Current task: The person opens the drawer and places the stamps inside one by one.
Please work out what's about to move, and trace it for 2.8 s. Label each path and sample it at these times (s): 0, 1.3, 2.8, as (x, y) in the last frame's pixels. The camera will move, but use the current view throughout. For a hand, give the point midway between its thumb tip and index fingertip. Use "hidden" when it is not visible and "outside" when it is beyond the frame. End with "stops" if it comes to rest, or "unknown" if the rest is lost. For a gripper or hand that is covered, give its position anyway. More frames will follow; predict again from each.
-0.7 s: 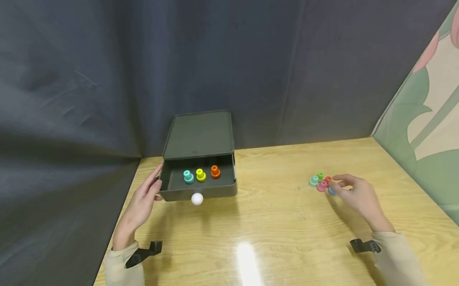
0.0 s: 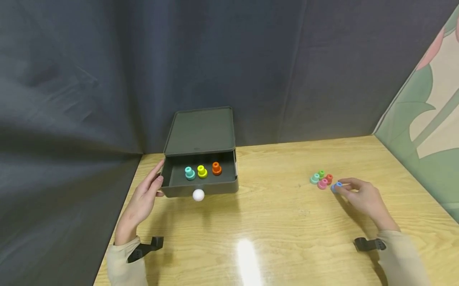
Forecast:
blue stamp: (336, 187) (332, 171) (266, 152)
right hand: (341, 184) (339, 169) (272, 152)

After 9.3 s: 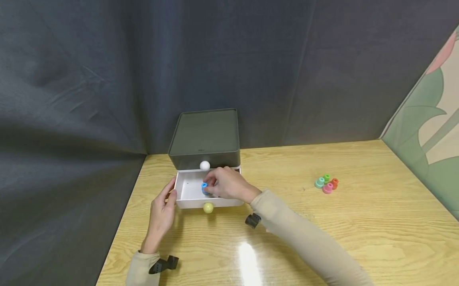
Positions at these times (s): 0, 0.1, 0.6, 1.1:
right hand: (209, 188) (209, 187) (216, 180) (238, 176)

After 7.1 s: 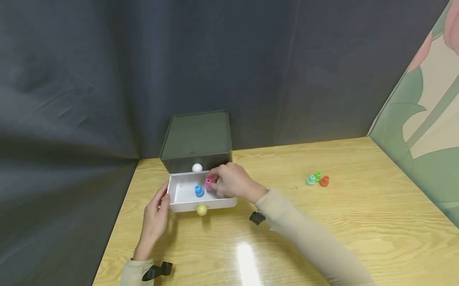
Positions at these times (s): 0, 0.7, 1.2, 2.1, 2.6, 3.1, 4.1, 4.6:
teal stamp: (311, 180) (311, 180) (311, 181) (310, 181) (310, 182) (307, 179) (241, 177) (225, 183)
right hand: (212, 185) (219, 179) (279, 165) (315, 178) (314, 179) (313, 175) (247, 177) (230, 183)

